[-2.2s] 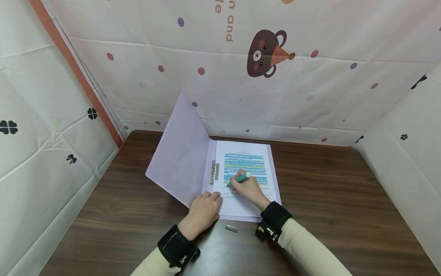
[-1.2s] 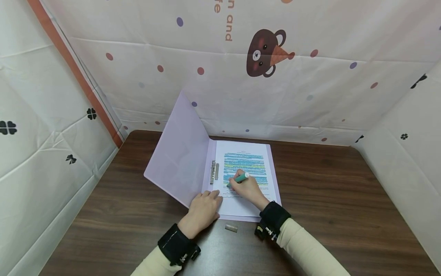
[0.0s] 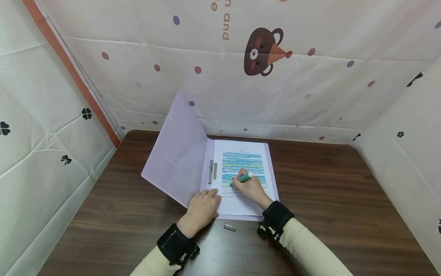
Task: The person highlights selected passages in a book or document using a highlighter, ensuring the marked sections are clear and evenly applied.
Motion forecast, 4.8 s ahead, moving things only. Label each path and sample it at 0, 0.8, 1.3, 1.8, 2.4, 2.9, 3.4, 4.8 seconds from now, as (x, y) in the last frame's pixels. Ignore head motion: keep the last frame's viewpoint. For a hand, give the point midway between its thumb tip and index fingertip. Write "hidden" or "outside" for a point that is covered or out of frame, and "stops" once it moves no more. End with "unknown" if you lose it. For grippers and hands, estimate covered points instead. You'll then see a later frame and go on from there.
green highlighter: (242, 179) (244, 179) (246, 179) (249, 178) (253, 179) (256, 179) (257, 179) (262, 178)
right hand: (238, 182) (241, 181) (243, 182) (246, 182) (250, 182) (253, 182) (254, 182) (259, 182)

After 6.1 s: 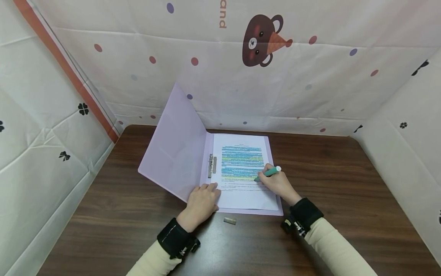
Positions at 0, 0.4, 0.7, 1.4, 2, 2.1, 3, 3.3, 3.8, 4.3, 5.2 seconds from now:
green highlighter: (268, 173) (269, 173) (271, 173) (274, 174) (277, 174) (277, 174) (281, 174) (280, 174) (280, 173) (280, 171) (265, 171)
right hand: (264, 177) (266, 177) (267, 177) (270, 177) (272, 177) (273, 177) (276, 177) (276, 177) (276, 177) (275, 175) (261, 174)

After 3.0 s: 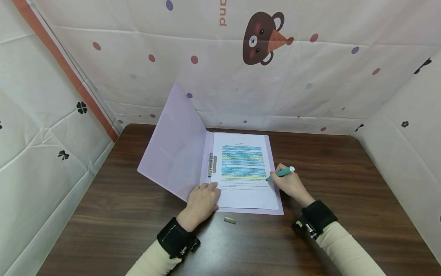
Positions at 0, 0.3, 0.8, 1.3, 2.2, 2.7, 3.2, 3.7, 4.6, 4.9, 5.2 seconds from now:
green highlighter: (281, 173) (281, 173) (280, 173) (280, 171) (266, 171) (258, 171) (251, 172) (244, 172) (234, 172) stops
right hand: (276, 176) (276, 177) (276, 176) (276, 174) (261, 174) (254, 175) (248, 174) (240, 174) (230, 175) stops

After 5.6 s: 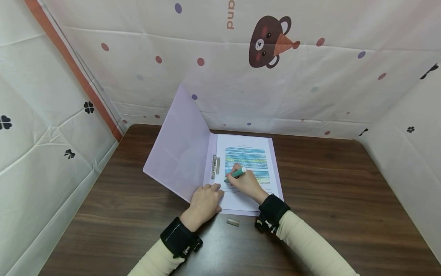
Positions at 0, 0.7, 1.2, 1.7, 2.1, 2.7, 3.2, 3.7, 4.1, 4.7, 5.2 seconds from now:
green highlighter: (236, 174) (237, 174) (239, 174) (240, 174) (241, 174) (244, 174) (246, 175) (248, 175) (250, 175) (252, 176) (254, 175)
right hand: (232, 177) (233, 177) (234, 178) (237, 178) (238, 177) (240, 178) (243, 178) (244, 178) (246, 178) (249, 178) (251, 178)

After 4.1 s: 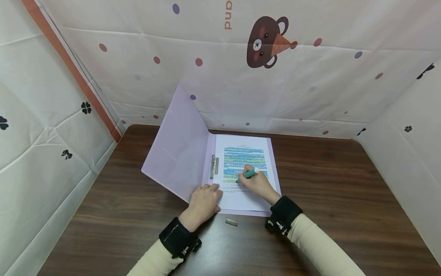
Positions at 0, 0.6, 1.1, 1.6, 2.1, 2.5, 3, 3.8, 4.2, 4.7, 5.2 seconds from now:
green highlighter: (248, 175) (251, 176) (253, 175) (255, 175) (258, 174) (260, 175) (261, 175) (265, 175) (267, 175) (269, 176) (272, 177)
right hand: (244, 178) (247, 178) (249, 178) (252, 179) (254, 178) (256, 179) (257, 178) (261, 179) (264, 180) (266, 180) (268, 180)

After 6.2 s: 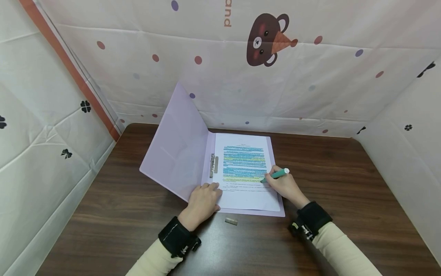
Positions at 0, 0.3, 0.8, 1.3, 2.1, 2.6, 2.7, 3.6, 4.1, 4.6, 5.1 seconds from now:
green highlighter: (276, 176) (277, 176) (279, 176) (282, 176) (284, 176) (283, 176) (283, 176) (285, 176) (289, 176) (291, 176) (293, 176)
right hand: (271, 179) (273, 179) (275, 178) (277, 179) (279, 179) (278, 179) (278, 179) (279, 177) (283, 178) (284, 178) (287, 178)

